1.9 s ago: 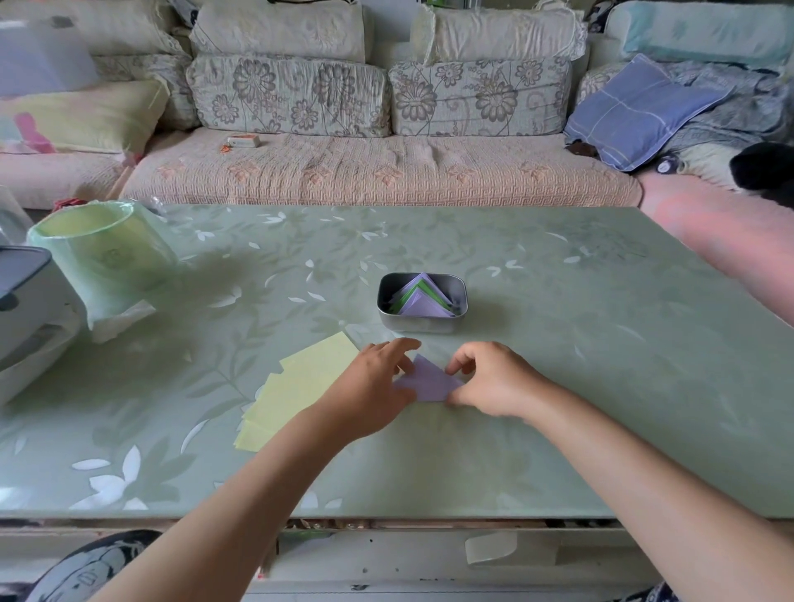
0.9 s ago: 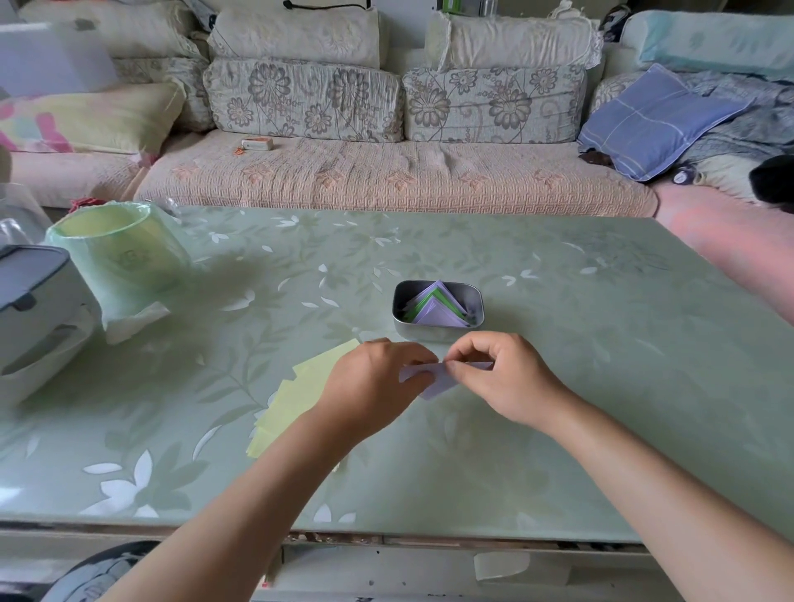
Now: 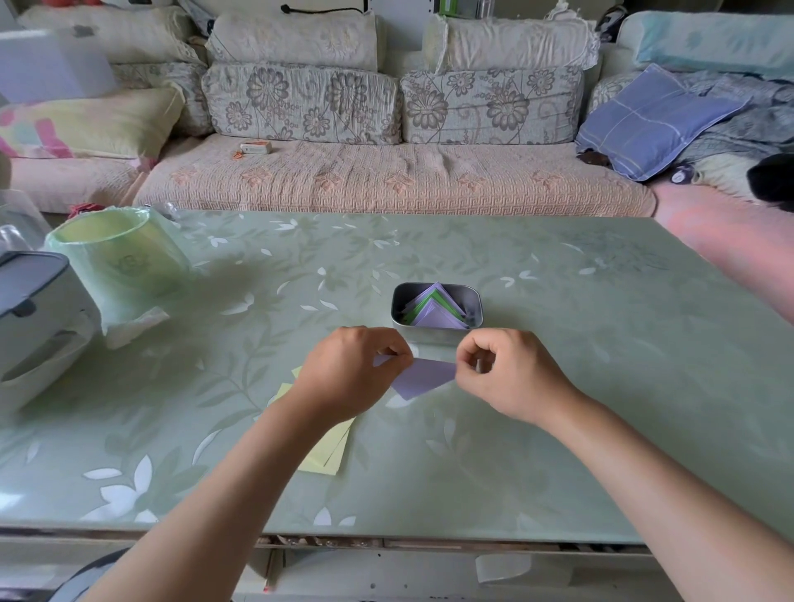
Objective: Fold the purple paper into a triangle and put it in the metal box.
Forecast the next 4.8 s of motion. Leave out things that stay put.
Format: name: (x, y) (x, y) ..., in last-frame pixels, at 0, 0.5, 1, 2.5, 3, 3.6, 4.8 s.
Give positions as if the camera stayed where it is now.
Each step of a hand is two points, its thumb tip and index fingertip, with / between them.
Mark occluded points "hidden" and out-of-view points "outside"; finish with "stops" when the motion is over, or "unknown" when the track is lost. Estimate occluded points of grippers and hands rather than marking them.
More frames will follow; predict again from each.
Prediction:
purple paper: (418, 375) (413, 377) (424, 385) (403, 370) (439, 368) (424, 355) (439, 369)
left hand: (401, 354)/(404, 361) (400, 357)/(403, 361) (412, 366)/(417, 369) (391, 346)/(392, 357) (418, 359)/(422, 364) (417, 361)/(410, 369) (428, 357)/(424, 338)
right hand: (462, 373)/(467, 374) (438, 368)/(441, 359) (438, 363)/(440, 372) (470, 361)/(474, 365) (452, 348)/(446, 327) (437, 379)/(438, 372) (445, 360)/(448, 368)

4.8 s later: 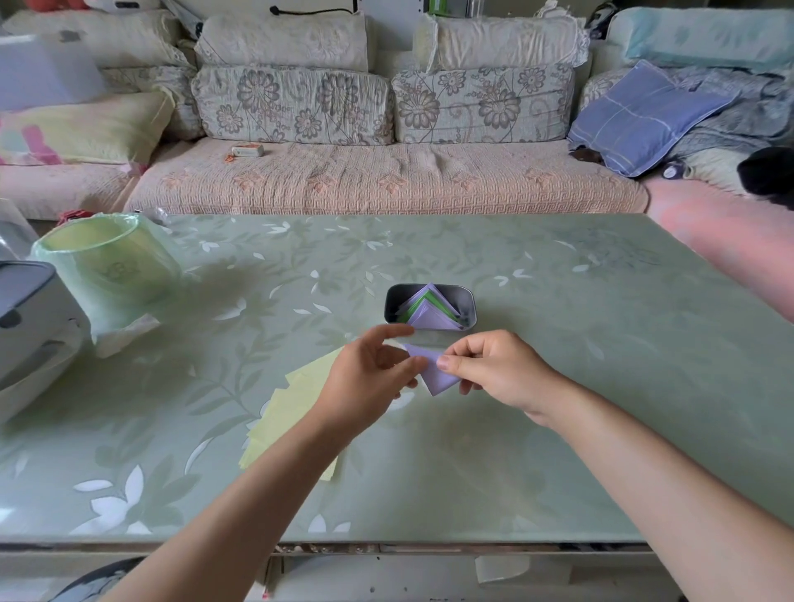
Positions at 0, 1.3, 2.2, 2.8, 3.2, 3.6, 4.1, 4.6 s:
purple paper: (433, 371) (435, 411) (447, 409) (446, 413) (447, 405) (445, 408) (443, 407) (446, 399)
left hand: (421, 359)/(417, 340) (409, 405)/(429, 411) (426, 429)/(463, 405) (436, 429)/(465, 402) (426, 442)/(452, 428) (425, 446)/(447, 442) (457, 433)/(446, 382) (437, 407)/(437, 407)
right hand: (439, 361)/(442, 370) (421, 407)/(434, 391) (455, 396)/(454, 385) (452, 398)/(461, 385) (458, 398)/(458, 385) (470, 386)/(460, 385) (473, 382)/(451, 384) (447, 403)/(442, 388)

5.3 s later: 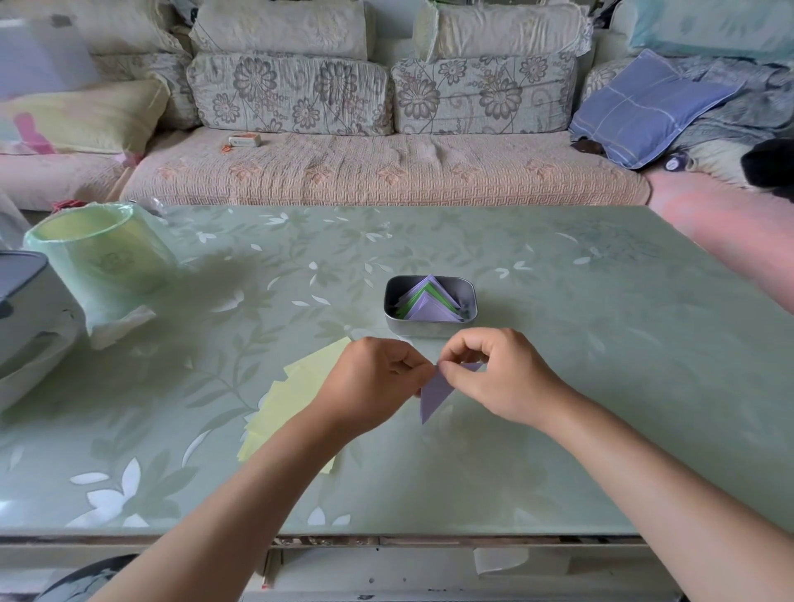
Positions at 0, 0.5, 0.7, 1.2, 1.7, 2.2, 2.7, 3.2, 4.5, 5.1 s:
purple paper: (435, 389) (419, 379) (398, 370) (412, 383) (415, 382) (415, 358) (427, 365) (437, 371) (432, 385) (406, 355)
left hand: (426, 368)/(429, 381) (404, 363)/(407, 372) (383, 355)/(388, 363) (406, 365)/(414, 369) (394, 368)/(399, 373) (405, 334)/(410, 338) (413, 346)/(421, 356) (418, 358)/(425, 366) (419, 361)/(425, 366) (391, 333)/(395, 339)
right hand: (444, 367)/(445, 374) (458, 368)/(464, 373) (472, 360)/(476, 365) (435, 363)/(435, 371) (440, 362)/(440, 371) (451, 345)/(452, 357) (441, 348)/(444, 359) (436, 345)/(440, 359) (437, 360)/(436, 372) (448, 351)/(444, 344)

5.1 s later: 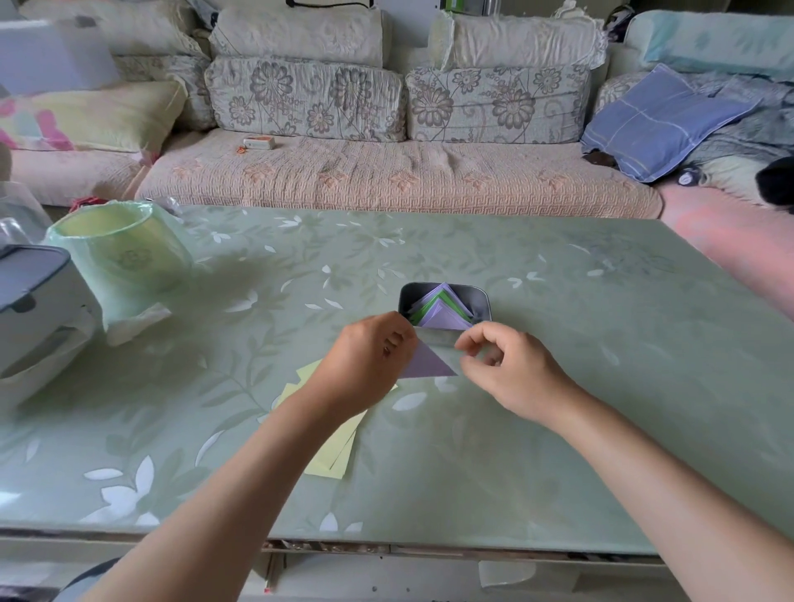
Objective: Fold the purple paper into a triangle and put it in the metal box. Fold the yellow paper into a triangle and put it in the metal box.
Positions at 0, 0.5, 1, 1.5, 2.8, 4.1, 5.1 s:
purple paper: (422, 362) (446, 307) (437, 315) (433, 314) (444, 316) stops
yellow paper sheet: (309, 372) (309, 372) (309, 372) (309, 372) (342, 384) (363, 376) (443, 397)
left hand: (407, 340)/(411, 346) (419, 317)/(409, 292) (412, 331)/(400, 308) (411, 333)/(402, 310) (341, 438)/(331, 347) (359, 427)/(353, 345) (432, 418)/(436, 398)
right hand: (463, 360)/(459, 353) (464, 300)/(469, 302) (453, 323)/(456, 325) (449, 314)/(467, 316) (342, 401)/(351, 361) (374, 359)/(365, 361) (455, 395)/(447, 365)

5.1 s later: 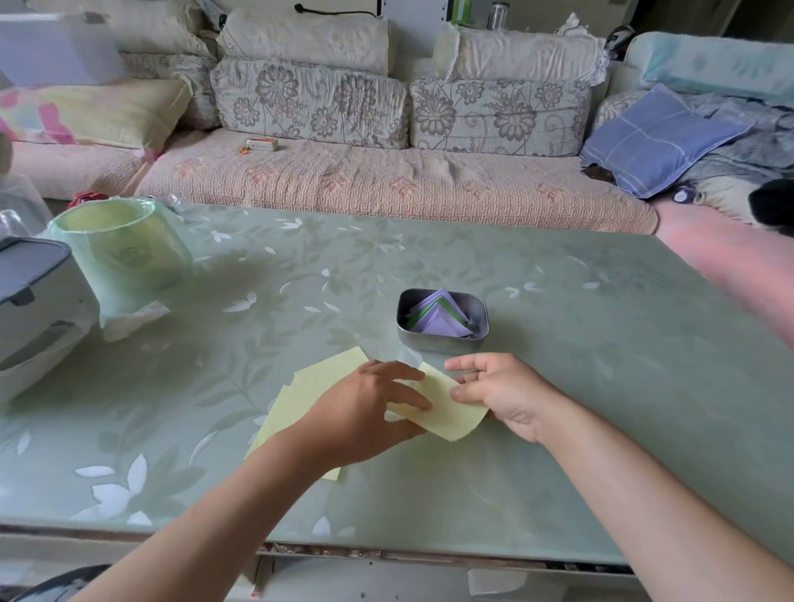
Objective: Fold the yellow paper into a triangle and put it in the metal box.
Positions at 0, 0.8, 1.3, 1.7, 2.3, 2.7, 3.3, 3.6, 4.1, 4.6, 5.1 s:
yellow paper sheet: (439, 403) (433, 377) (430, 385) (428, 384) (426, 382) (426, 380) (425, 386) (433, 410) (433, 411) (434, 417) (437, 409)
left hand: (428, 424)/(432, 405) (424, 378)/(416, 375) (430, 373)/(419, 381) (425, 364)/(424, 366) (423, 360)/(422, 349) (421, 357)/(431, 350) (422, 361)/(431, 354) (421, 380)/(436, 384) (421, 412)/(434, 409) (429, 426)/(442, 409) (439, 462)/(433, 439)
right hand: (451, 402)/(444, 372) (441, 374)/(443, 374) (436, 377)/(440, 382) (434, 373)/(431, 372) (437, 363)/(432, 379) (440, 357)/(426, 366) (432, 365)/(423, 363) (435, 386)/(444, 401) (445, 388)/(455, 405) (442, 394)/(426, 396) (429, 414)/(428, 392)

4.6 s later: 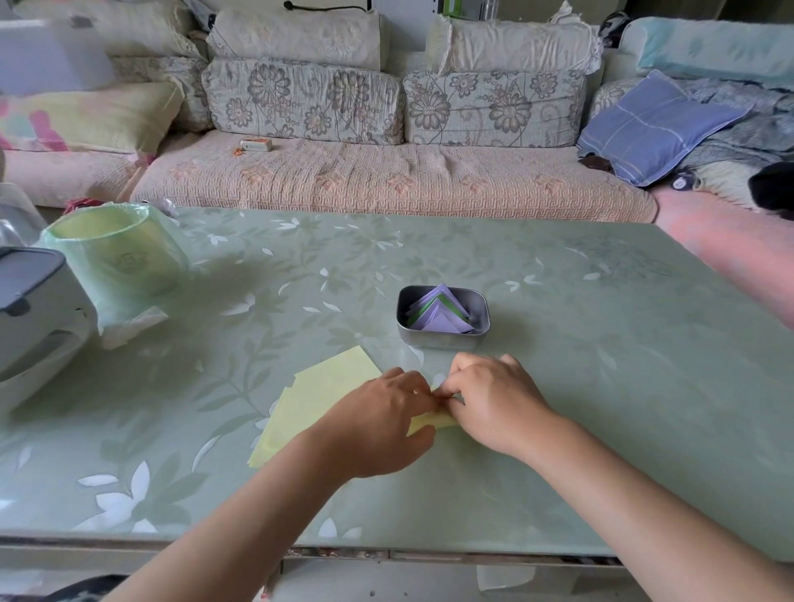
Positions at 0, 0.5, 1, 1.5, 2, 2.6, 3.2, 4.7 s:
left hand: (433, 424)/(445, 406) (443, 460)/(436, 437) (439, 465)/(449, 429) (454, 465)/(463, 428) (413, 458)/(403, 450) (435, 462)/(430, 441) (466, 462)/(466, 423) (429, 404)/(447, 371)
right hand: (444, 391)/(428, 393) (432, 412)/(430, 389) (447, 418)/(435, 405) (486, 453)/(469, 450) (486, 447)/(461, 441) (474, 451)/(453, 434) (491, 437)/(470, 429) (462, 427)/(456, 391)

